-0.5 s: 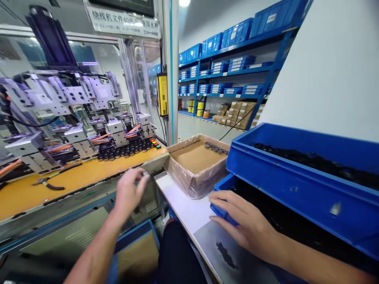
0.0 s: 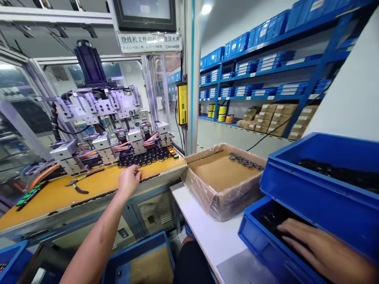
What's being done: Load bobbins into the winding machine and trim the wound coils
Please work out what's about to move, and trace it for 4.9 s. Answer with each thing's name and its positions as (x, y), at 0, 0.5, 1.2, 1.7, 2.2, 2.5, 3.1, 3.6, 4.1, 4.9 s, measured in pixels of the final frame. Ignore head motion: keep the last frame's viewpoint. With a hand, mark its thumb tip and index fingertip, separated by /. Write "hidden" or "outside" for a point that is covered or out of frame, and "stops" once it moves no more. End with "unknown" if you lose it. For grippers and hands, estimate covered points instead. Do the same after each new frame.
silver metal stator core ring: hidden hidden (242, 159) (196, 232) (216, 267) (223, 270) (237, 268) (234, 270) (228, 270) (228, 271)
black plastic bobbin insert: hidden hidden hidden (267, 223) (242, 281) (244, 279) (255, 278) (245, 278) (241, 279) (240, 279)
left hand: (145, 170)/(142, 167) (231, 164)/(229, 160) (250, 159)/(247, 157) (197, 237)/(199, 224) (220, 278)/(219, 264) (224, 278)/(224, 259) outside/(242, 256) outside/(240, 256) outside/(233, 255) outside/(230, 255)
right hand: (278, 235)/(271, 231) (295, 254)/(292, 262) (285, 244)/(280, 252) (266, 226)/(262, 227) outside outside outside/(254, 277) outside/(246, 269) outside/(243, 268) outside/(242, 270)

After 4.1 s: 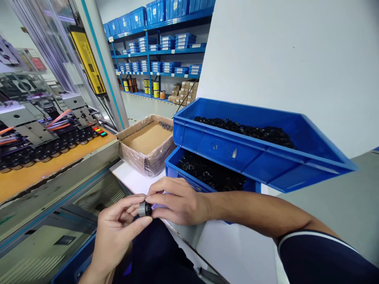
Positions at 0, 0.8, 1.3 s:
right hand: (150, 212)/(147, 202) (150, 214)/(147, 203) (148, 222)/(147, 207)

